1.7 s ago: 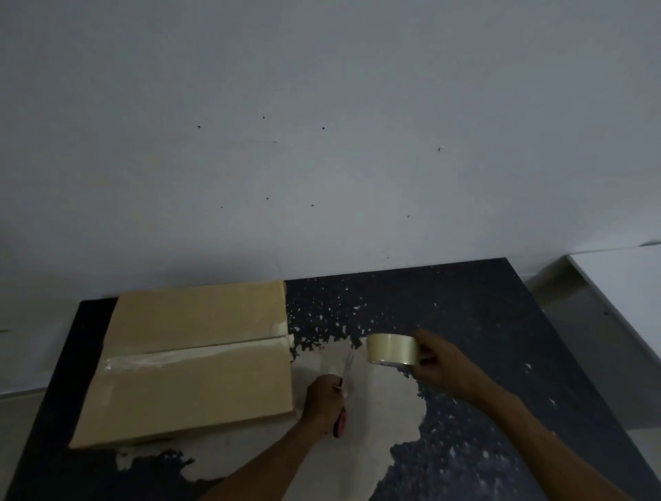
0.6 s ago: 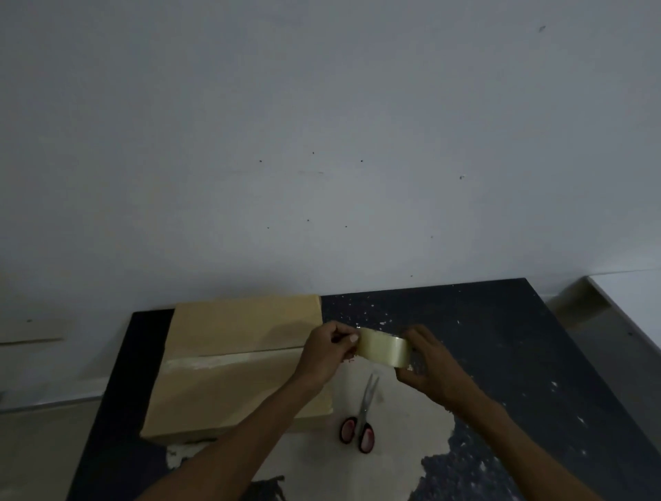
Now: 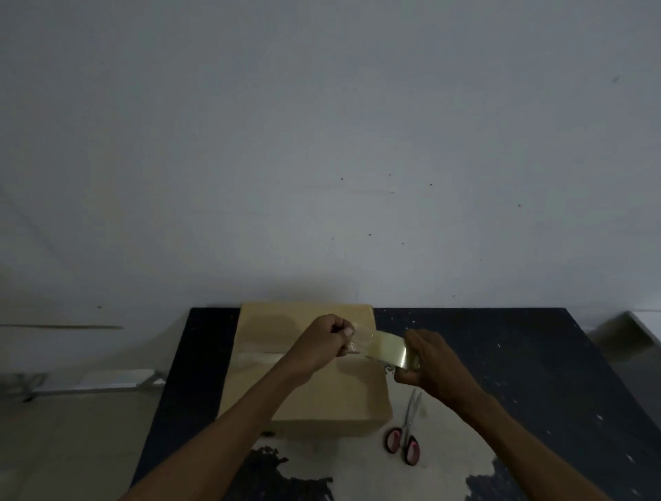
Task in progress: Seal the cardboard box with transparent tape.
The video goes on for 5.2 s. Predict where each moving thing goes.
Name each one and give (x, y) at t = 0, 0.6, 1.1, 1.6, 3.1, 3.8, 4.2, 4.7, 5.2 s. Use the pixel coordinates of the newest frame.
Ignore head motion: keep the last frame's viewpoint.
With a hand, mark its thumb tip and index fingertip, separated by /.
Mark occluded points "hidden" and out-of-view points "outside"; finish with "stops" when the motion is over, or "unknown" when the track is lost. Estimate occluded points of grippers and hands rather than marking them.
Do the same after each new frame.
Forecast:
roll of transparent tape: (390, 350) (341, 342) (300, 330) (303, 330) (306, 332) (332, 333) (381, 330) (393, 343) (395, 349)
left hand: (349, 330)/(352, 335) (233, 316)/(233, 324) (218, 336)/(220, 345) (233, 344)/(239, 351) (245, 347)/(234, 327) (244, 348)/(235, 326) (243, 348)/(235, 325) (269, 356)/(250, 339) (272, 359)/(252, 337)
right hand: (392, 374)/(404, 357) (326, 362)/(338, 333) (289, 342)/(296, 319) (291, 343)/(301, 321) (293, 345)/(299, 326) (326, 346)/(328, 331) (371, 343)/(371, 316) (388, 353)/(388, 325) (389, 358)/(386, 337)

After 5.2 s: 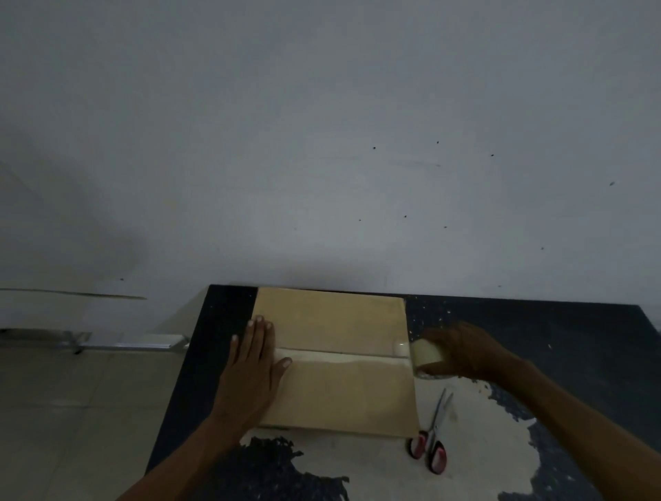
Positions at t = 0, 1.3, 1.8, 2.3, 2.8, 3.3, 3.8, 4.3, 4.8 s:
roll of transparent tape: (428, 355) (425, 355) (432, 356) (428, 357) (430, 366) (431, 366) (445, 364) (458, 361) (458, 360)
red and black handled scissors: (433, 431) (433, 431) (433, 431) (433, 431) (433, 431) (432, 423) (448, 444) (452, 423) (439, 382)
left hand: (286, 356)/(266, 329) (331, 371)/(313, 329) (428, 410)/(412, 351) (428, 398)/(416, 351) (440, 361)/(437, 354) (450, 356)/(445, 349) (456, 352)/(459, 348) (462, 347)/(465, 341) (460, 346)/(466, 342)
right hand: (420, 367)/(417, 338) (418, 368)/(414, 344) (426, 369)/(420, 340) (425, 370)/(426, 344) (442, 387)/(455, 357) (432, 452)/(444, 445) (451, 463)/(445, 454) (457, 428)/(444, 428) (441, 382)/(432, 394)

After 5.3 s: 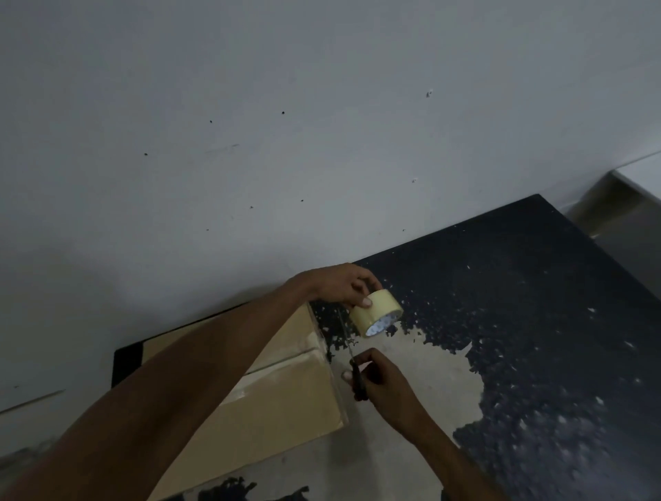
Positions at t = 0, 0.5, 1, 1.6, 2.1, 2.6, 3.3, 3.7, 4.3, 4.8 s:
roll of transparent tape: (376, 313) (381, 348) (392, 360) (391, 362) (414, 349) (418, 350) (413, 346) (422, 352) (452, 389) (451, 409)
red and black handled scissors: (353, 363) (379, 389) (386, 399) (390, 403) (393, 376) (387, 385) (377, 372) (384, 384) (401, 408) (396, 411)
left hand: (369, 303)/(376, 290) (382, 338)/(386, 325) (391, 351)/(394, 339) (363, 340)/(370, 332) (387, 359)/(394, 355) (386, 354)/(390, 357) (379, 342)/(382, 347) (385, 350)/(391, 355) (407, 375)/(409, 382) (406, 380)/(407, 388)
right hand: (352, 373)/(353, 371) (383, 416)/(381, 393) (402, 427)/(386, 413) (405, 370)/(393, 340) (430, 362)/(419, 332) (436, 362)/(421, 324) (435, 364)/(424, 324) (438, 371)/(429, 332) (457, 419)/(441, 363) (434, 405)/(416, 381)

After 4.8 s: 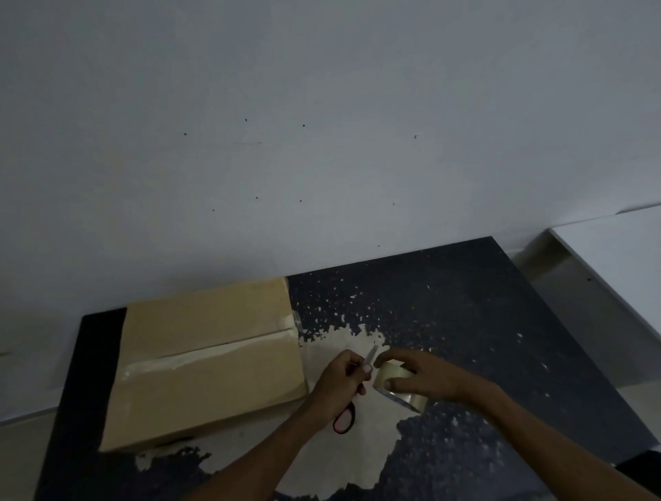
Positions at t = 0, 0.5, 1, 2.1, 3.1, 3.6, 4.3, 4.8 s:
roll of transparent tape: (400, 386) (437, 390) (416, 384) (358, 356) (191, 359) (94, 384) (131, 362) (143, 349)
red and black handled scissors: (353, 390) (350, 400) (351, 420) stops
left hand: (366, 363)/(366, 370) (359, 388)/(356, 384) (349, 379)/(350, 362) (309, 305)/(321, 306) (171, 339)/(179, 339) (78, 358)/(80, 366) (83, 371)/(98, 371) (99, 362)/(114, 359)
right hand: (387, 383)/(375, 363) (425, 378)/(409, 367) (405, 371)/(392, 357) (348, 342)/(337, 329) (160, 354)/(149, 340) (57, 378)/(91, 363) (102, 348)/(130, 350) (115, 337)/(144, 340)

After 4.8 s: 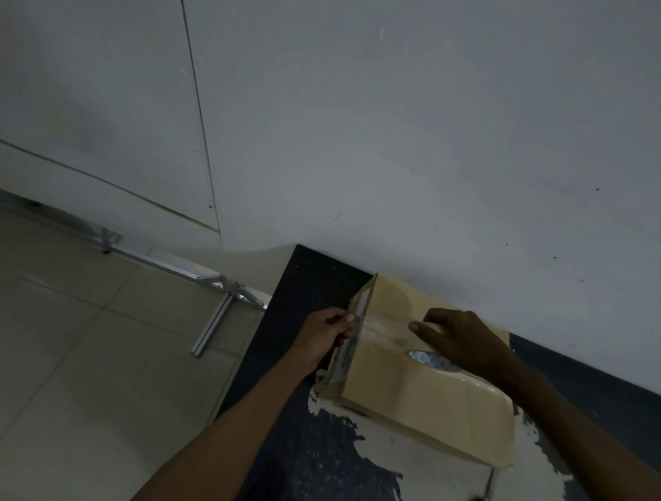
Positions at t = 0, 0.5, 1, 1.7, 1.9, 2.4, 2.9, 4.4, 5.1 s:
roll of transparent tape: (433, 349) (432, 354) (433, 356) (433, 356) (434, 357) (499, 384) (531, 400) (535, 415) (538, 418)
left hand: (353, 317)/(359, 319) (351, 321)/(353, 322) (354, 323)/(344, 321) (375, 340)/(365, 313) (369, 344)/(360, 316) (368, 347)/(362, 322) (368, 344)/(363, 322) (418, 391)/(388, 337) (488, 446)/(475, 386)
right hand: (413, 322)/(428, 338) (412, 327)/(424, 340) (413, 330)/(424, 342) (414, 327)/(431, 344) (420, 325)/(438, 348) (479, 365)/(493, 364) (522, 379)/(531, 393) (527, 393)/(527, 411) (537, 392)/(532, 410)

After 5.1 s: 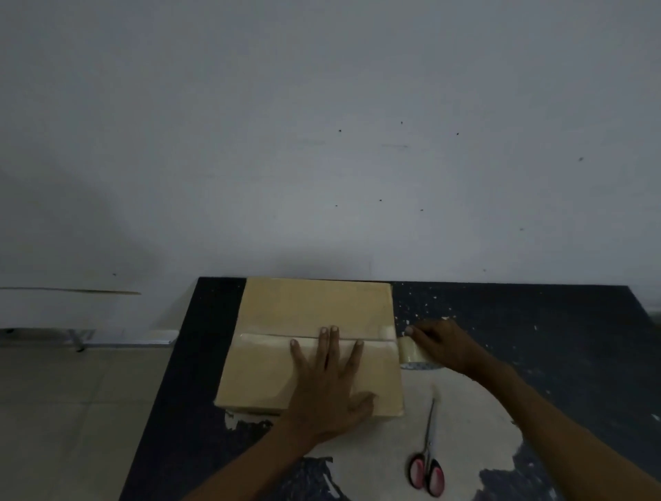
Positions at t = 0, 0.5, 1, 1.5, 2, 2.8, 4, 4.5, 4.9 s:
roll of transparent tape: (417, 352) (420, 356) (418, 361) (422, 369) (430, 364) (431, 358) (444, 355) (440, 355) (463, 352)
red and black handled scissors: (428, 451) (428, 451) (428, 451) (428, 451) (425, 435) (420, 441) (423, 379) (420, 383) (433, 391)
left hand: (370, 397)/(353, 345) (408, 397)/(400, 344) (414, 348)/(409, 341) (413, 370)/(419, 354) (427, 358)/(425, 357) (431, 357)/(432, 354) (443, 350)/(445, 346) (442, 351)/(444, 345) (460, 350)/(463, 345)
right hand: (408, 328)/(413, 347) (415, 334)/(421, 351) (420, 338)/(418, 356) (452, 386)/(450, 374) (416, 477)/(421, 458) (412, 463)/(413, 448) (421, 377)/(409, 367) (415, 384)/(405, 372) (426, 401)/(422, 385)

